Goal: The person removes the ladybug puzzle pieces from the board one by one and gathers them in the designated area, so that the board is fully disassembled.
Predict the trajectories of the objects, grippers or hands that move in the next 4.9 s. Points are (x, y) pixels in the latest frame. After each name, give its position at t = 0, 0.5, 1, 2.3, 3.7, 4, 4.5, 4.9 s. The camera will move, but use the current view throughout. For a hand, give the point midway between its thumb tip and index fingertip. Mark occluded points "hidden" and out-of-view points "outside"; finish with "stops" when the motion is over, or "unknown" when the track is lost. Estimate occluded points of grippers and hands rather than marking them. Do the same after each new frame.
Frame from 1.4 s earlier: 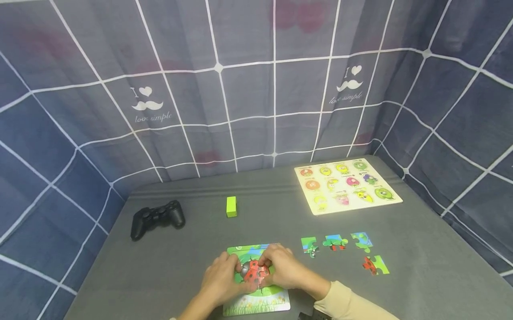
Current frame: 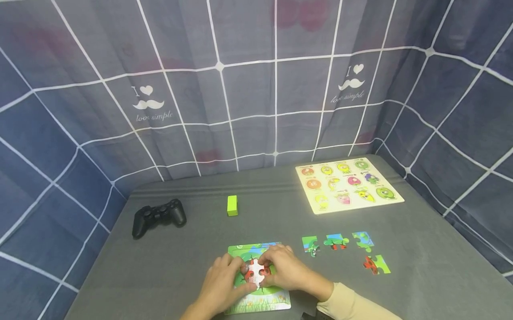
red spotted ladybug body puzzle piece: (256, 273) (255, 272) (256, 271) (336, 262) (349, 267) stops
right hand: (257, 279) (257, 279) (259, 278) (342, 271) (354, 271) stops

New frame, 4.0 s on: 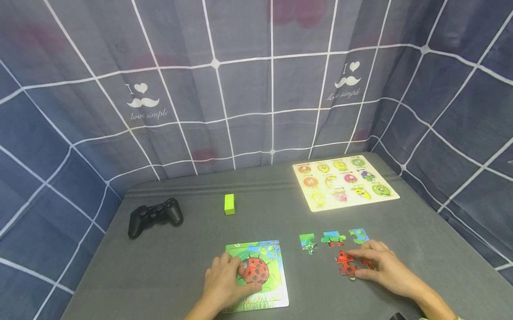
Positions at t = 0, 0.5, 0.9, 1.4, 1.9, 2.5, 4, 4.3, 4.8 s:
left hand: (249, 288) (249, 287) (249, 287) (249, 287) (250, 287) (250, 289) (234, 280) stops
right hand: (351, 268) (352, 267) (350, 268) (350, 269) (323, 266) (262, 295) (254, 292) (240, 281) (239, 280)

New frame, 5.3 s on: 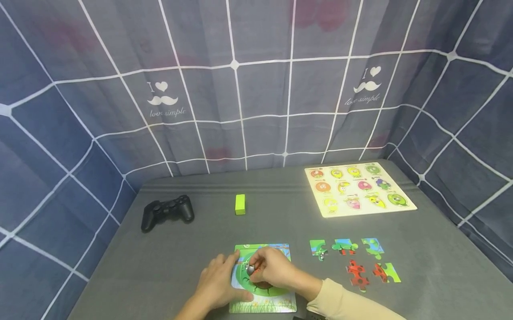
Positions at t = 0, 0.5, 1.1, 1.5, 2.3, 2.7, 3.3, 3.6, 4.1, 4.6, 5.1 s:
green puzzle piece with ladybug head: (247, 271) (250, 270) (296, 281) (336, 284) (335, 280) (334, 278) (329, 272) stops
right hand: (247, 281) (246, 280) (294, 287) (337, 286) (339, 283) (335, 280) (329, 273) stops

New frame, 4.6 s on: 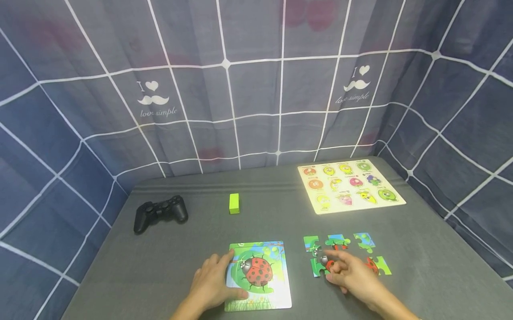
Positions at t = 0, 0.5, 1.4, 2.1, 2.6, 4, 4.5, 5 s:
left hand: (238, 276) (237, 275) (237, 275) (238, 276) (238, 276) (252, 297) stops
right hand: (324, 267) (322, 269) (324, 272) (320, 277) (315, 275) (276, 297) stops

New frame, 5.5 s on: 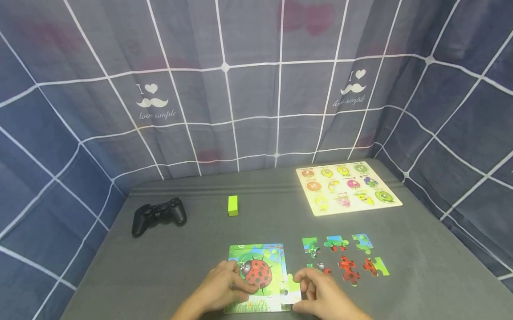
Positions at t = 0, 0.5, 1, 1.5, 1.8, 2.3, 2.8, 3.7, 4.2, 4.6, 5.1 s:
lime green and white corner puzzle piece: (290, 291) (372, 282) (400, 282) (411, 300) (399, 296) stops
right hand: (294, 299) (377, 290) (409, 290) (418, 308) (407, 306) (406, 308) (404, 305) (404, 306) (400, 303) (398, 302) (291, 290)

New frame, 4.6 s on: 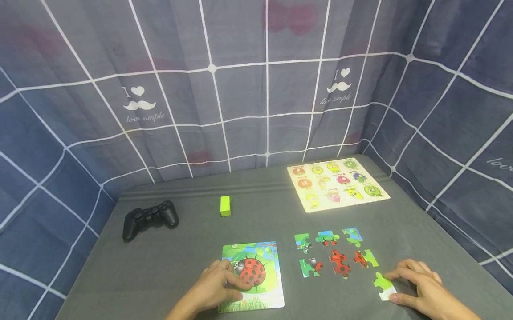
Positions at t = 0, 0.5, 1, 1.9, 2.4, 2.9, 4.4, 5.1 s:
green edge puzzle piece with grass pattern: (252, 298) (252, 298) (252, 298) (251, 298) (250, 297) (252, 296) (365, 287) (355, 293)
left hand: (244, 298) (245, 299) (245, 299) (243, 282) stops
right hand: (387, 292) (284, 286) (257, 299) (255, 300) (253, 301) (260, 299) (375, 295) (363, 299)

